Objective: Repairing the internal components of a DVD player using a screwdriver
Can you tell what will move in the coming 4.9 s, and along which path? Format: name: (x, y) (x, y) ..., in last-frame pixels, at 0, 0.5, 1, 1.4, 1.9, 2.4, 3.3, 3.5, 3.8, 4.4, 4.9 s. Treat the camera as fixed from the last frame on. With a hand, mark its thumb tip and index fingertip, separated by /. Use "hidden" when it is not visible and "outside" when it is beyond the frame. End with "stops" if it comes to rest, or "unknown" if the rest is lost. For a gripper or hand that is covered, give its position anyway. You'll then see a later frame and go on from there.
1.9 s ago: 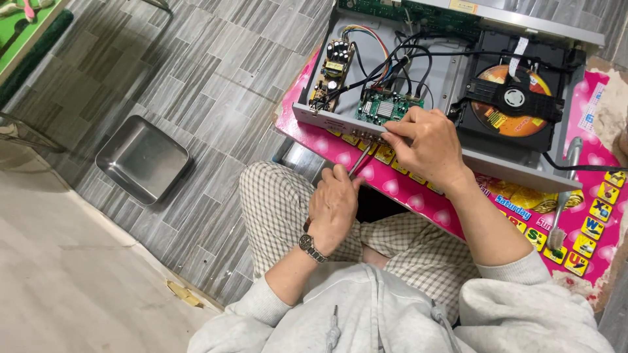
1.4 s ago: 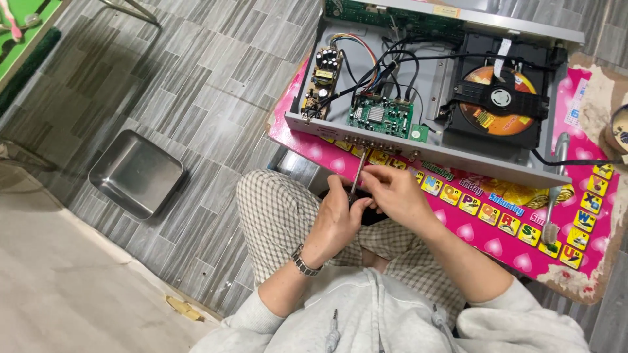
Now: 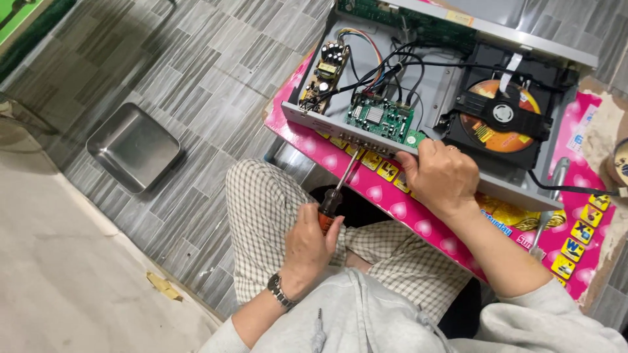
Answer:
left hand: (341, 221)/(319, 209) (326, 203)/(331, 215) (328, 203)/(337, 218) (337, 210)/(329, 209) (336, 212)/(320, 201) (335, 215)/(323, 203) (328, 198)/(334, 208) (339, 210)/(332, 214) (333, 201)/(330, 213) (326, 193)/(334, 212) (328, 202)/(314, 197)

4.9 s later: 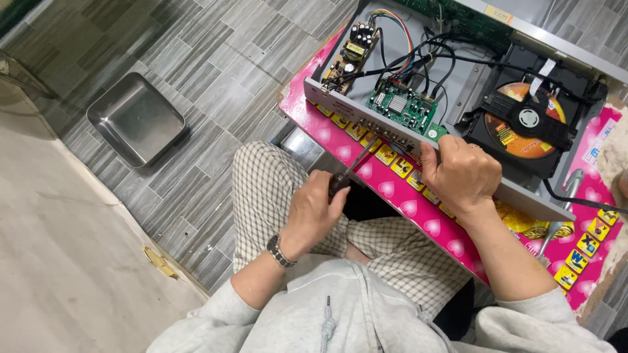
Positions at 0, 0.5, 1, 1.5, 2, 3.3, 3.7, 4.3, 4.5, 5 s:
screwdriver with orange and black handle: (339, 181) (348, 183) (349, 187) (353, 186) (356, 188) (356, 189) (345, 182) (342, 181) (350, 185) (350, 183)
left hand: (347, 188)/(332, 182) (341, 175)/(353, 192) (359, 189)/(349, 191) (345, 177)/(362, 200) (342, 175)/(358, 195) (344, 210)/(342, 216) (347, 200)/(328, 189) (344, 199)/(326, 183) (339, 191)/(345, 202) (336, 186)/(344, 199)
right hand: (424, 145)/(447, 156) (423, 141)/(448, 152) (420, 143)/(446, 155) (419, 147)/(443, 142) (358, 179)/(355, 165) (431, 136)/(450, 149) (421, 139)/(448, 152) stops

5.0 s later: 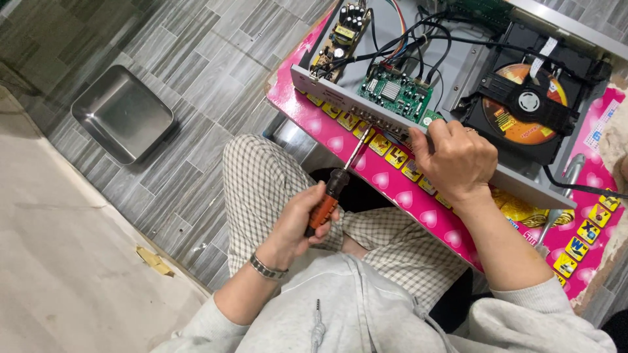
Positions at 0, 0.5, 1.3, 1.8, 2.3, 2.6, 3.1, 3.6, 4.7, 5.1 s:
screwdriver with orange and black handle: (338, 179) (339, 182) (334, 181) (335, 181) (332, 179) (333, 179) (338, 182) (342, 190) (337, 205) (345, 217)
left hand: (322, 184)/(332, 196) (331, 193)/(332, 200) (323, 188)/(324, 194) (317, 183)/(326, 197) (323, 189)/(318, 191) (325, 191)/(320, 191) (332, 195)/(329, 198) (317, 188)/(340, 202) (326, 223)/(325, 215) (336, 241)/(332, 223)
right hand: (409, 128)/(438, 143) (409, 129)/(437, 144) (408, 128)/(437, 144) (410, 128)/(439, 145) (410, 129)/(439, 144) (411, 132)/(440, 144) (401, 163)/(403, 158) (381, 147)/(370, 143) (397, 154)/(373, 148) (411, 177)/(387, 165)

